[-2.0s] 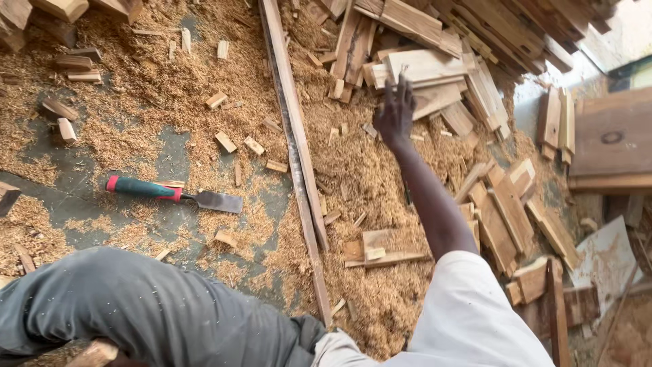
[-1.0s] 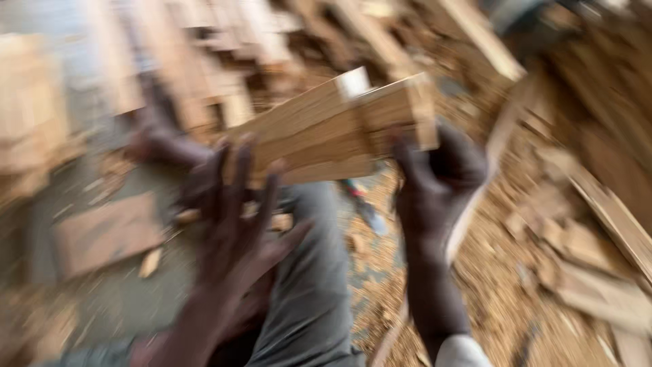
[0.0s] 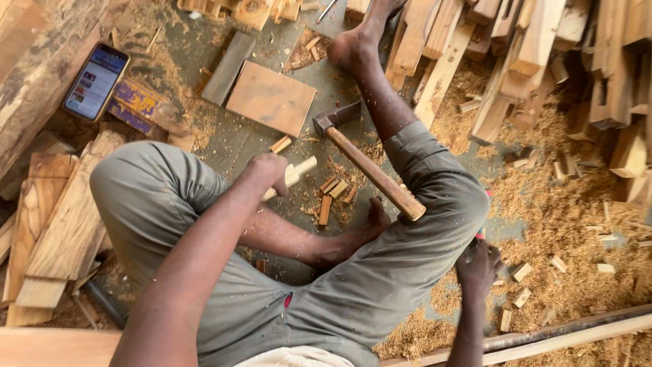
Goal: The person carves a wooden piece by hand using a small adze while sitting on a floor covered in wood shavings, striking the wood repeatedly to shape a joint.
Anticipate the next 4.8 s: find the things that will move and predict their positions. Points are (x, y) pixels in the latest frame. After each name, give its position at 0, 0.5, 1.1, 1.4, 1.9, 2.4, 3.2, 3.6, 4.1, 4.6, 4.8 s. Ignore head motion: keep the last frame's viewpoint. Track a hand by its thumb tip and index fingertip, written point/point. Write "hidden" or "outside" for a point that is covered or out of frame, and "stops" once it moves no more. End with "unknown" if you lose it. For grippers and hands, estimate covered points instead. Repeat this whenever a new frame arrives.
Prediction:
chisel with green and red handle: (481, 234) (538, 230) (201, 140) (213, 162) (246, 176) (226, 174) (255, 176) (266, 177) (263, 163) (254, 162) (236, 144)
small adze with wooden handle: (362, 163) (362, 163) (356, 146) (356, 171) (352, 168) (434, 142) (319, 176) (383, 165) (346, 139) (332, 167) (365, 157)
left hand: (282, 193)/(274, 171) (295, 192)/(282, 163) (227, 128)/(222, 134) (237, 151)/(231, 162) (253, 157)/(253, 168) (250, 155)/(244, 165) (271, 157)/(254, 149) (292, 158)/(283, 165) (289, 148)/(278, 154) (280, 142)/(267, 144) (269, 127)/(264, 142)
right hand: (472, 242)/(488, 240) (521, 255)/(529, 246) (346, 162)/(360, 140) (341, 182)/(349, 175) (333, 172)/(345, 176) (367, 162)/(375, 175) (340, 188)/(341, 177) (432, 131)/(414, 162) (325, 186)/(327, 155) (352, 186)/(350, 173) (345, 196)/(354, 171)

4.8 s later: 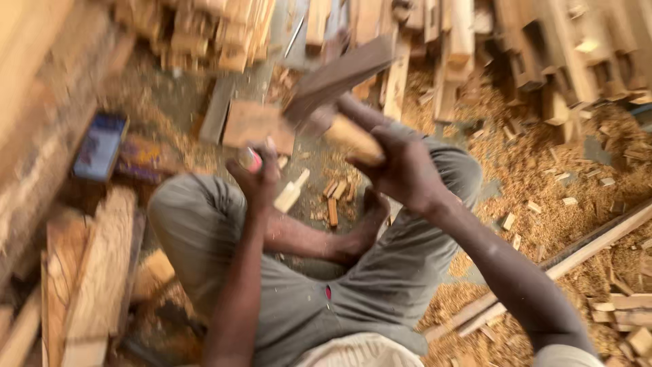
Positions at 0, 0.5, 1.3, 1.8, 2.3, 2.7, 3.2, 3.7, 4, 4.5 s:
pale wooden board with tenon ends: (288, 196) (288, 196) (288, 196) (288, 196) (288, 196) (288, 196) (288, 196) (288, 196) (288, 196) (273, 210)
chisel with green and red handle: (254, 162) (269, 162) (283, 182) (282, 174) (287, 168) (289, 166) (279, 189) (246, 148) (284, 160) (344, 142)
small adze with wooden handle: (357, 138) (388, 121) (341, 143) (344, 130) (342, 132) (342, 146) (335, 159) (342, 166) (327, 160) (339, 156)
left hand: (274, 145)/(272, 159) (282, 142)/(280, 160) (299, 166)/(297, 169) (298, 165)/(292, 167) (304, 162)/(300, 163) (304, 162)/(303, 161) (297, 179)/(289, 175) (233, 123)/(230, 134) (286, 129)/(281, 131) (273, 218)/(270, 193)
right hand: (355, 162)/(355, 143) (364, 145)/(375, 151) (359, 149)/(361, 141) (364, 139)/(368, 132) (365, 147)/(366, 135) (350, 165)/(353, 155) (356, 156)/(357, 148) (335, 178)/(337, 173) (322, 166)/(325, 163) (333, 150)/(335, 162)

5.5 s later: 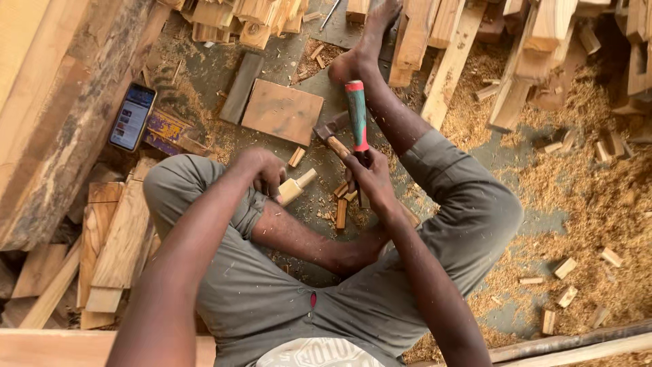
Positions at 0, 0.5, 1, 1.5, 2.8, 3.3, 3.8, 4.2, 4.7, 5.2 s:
chisel with green and red handle: (361, 143) (268, 123) (267, 132) (277, 138) (298, 137) (304, 138) (296, 139) (296, 139) (296, 149) (301, 163)
small adze with wooden handle: (343, 153) (343, 153) (341, 179) (339, 174) (422, 152) (383, 146) (478, 111) (433, 118) (364, 157) (324, 172)
left hand: (274, 201)/(280, 184) (263, 107)/(277, 106) (289, 131)/(284, 138) (297, 137)/(300, 139) (313, 137)/(310, 145) (318, 141)/(310, 146) (311, 141)/(307, 148) (310, 140)/(308, 147) (313, 149)/(306, 148) (316, 153)/(306, 161)
right hand: (345, 155)/(349, 163) (314, 157)/(316, 128) (332, 187)/(343, 168) (333, 192)/(345, 192) (399, 176)/(396, 163) (414, 173)/(416, 153) (454, 107)/(459, 110) (406, 167)/(414, 131) (402, 184)/(392, 161) (357, 181)/(362, 181)

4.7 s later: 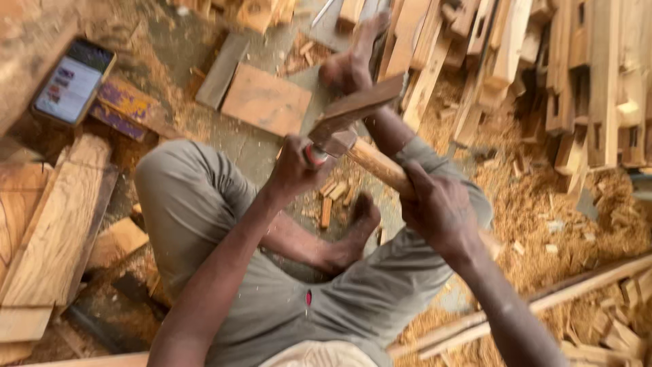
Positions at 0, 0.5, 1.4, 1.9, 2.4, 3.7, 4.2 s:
chisel with green and red handle: (315, 156) (308, 171) (365, 127) (312, 127) (302, 140) (362, 128) (336, 124)
small adze with wooden handle: (385, 169) (368, 178) (426, 142) (473, 160) (558, 118) (503, 134) (410, 148)
left hand: (334, 157)/(325, 157) (325, 162)/(314, 170) (380, 131)/(373, 135) (332, 119)/(321, 129) (330, 137)/(318, 150) (370, 130)/(362, 139) (355, 129)/(344, 138)
right hand: (414, 195)/(406, 174) (396, 189)/(398, 189) (434, 171)/(437, 172) (441, 188)/(443, 194) (476, 144)/(476, 145) (460, 154)/(467, 154) (408, 177)/(413, 168)

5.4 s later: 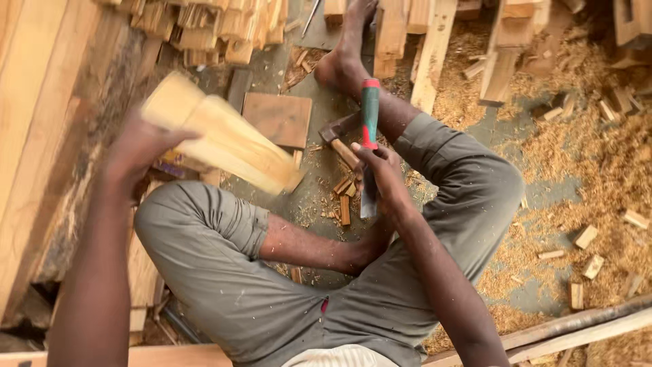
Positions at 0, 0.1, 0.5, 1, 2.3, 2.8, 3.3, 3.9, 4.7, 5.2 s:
pale wooden board with tenon ends: (224, 135) (221, 155) (273, 189) (280, 195) (285, 206) (263, 197) stops
chisel with green and red handle: (370, 146) (369, 145) (355, 154) (337, 164) (304, 166) (218, 193) (226, 208) (230, 225) (250, 192) (256, 183)
small adze with wooden handle: (348, 157) (348, 157) (348, 157) (348, 157) (348, 157) (348, 157) (344, 176) (345, 162) (325, 174) (337, 141)
left hand: (200, 138)/(192, 110) (199, 167)/(194, 143) (235, 244)/(228, 231) (210, 287)/(205, 281) (177, 269)/(175, 264) (206, 179)/(216, 187) (232, 204)/(229, 215) (242, 213)/(240, 217) (266, 180)/(263, 182) (274, 176)/(274, 188)
right hand: (355, 146)/(357, 154) (354, 146)/(357, 154) (340, 158)/(345, 162) (323, 171)/(328, 170) (305, 178)/(306, 169) (280, 181)/(279, 161) (325, 184)/(338, 173) (316, 190)/(326, 185) (343, 185)/(335, 176) (282, 213)/(256, 206)

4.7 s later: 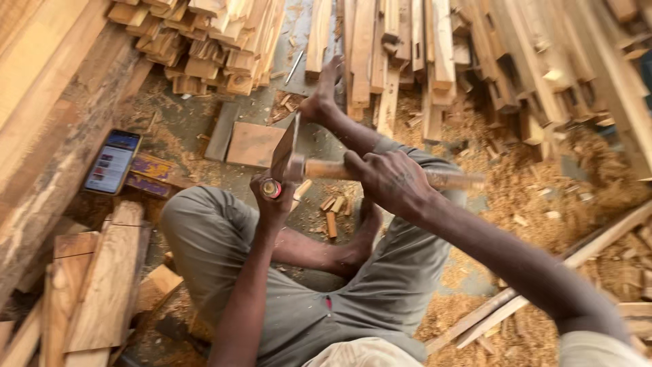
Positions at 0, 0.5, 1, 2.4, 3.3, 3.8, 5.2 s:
pale wooden board with tenon ends: (300, 192) (300, 192) (300, 192) (300, 192) hidden hidden (255, 205)
chisel with green and red handle: (271, 189) (290, 173) (288, 187) (285, 177) (300, 188) (303, 188) (350, 160)
small adze with wooden handle: (346, 170) (410, 107) (380, 130) (396, 124) (353, 157) (350, 163) (336, 164)
left hand: (288, 178)/(283, 181) (309, 166)/(302, 180) (304, 174)/(297, 188) (304, 166)/(296, 180) (315, 179)/(314, 182) (321, 182)/(319, 183) (260, 204)/(260, 191)
right hand: (364, 173)/(359, 167) (366, 149)/(356, 138) (363, 155)/(364, 141) (373, 156)/(380, 150) (372, 168)/(367, 160) (365, 172)/(362, 161) (338, 157)/(340, 163)

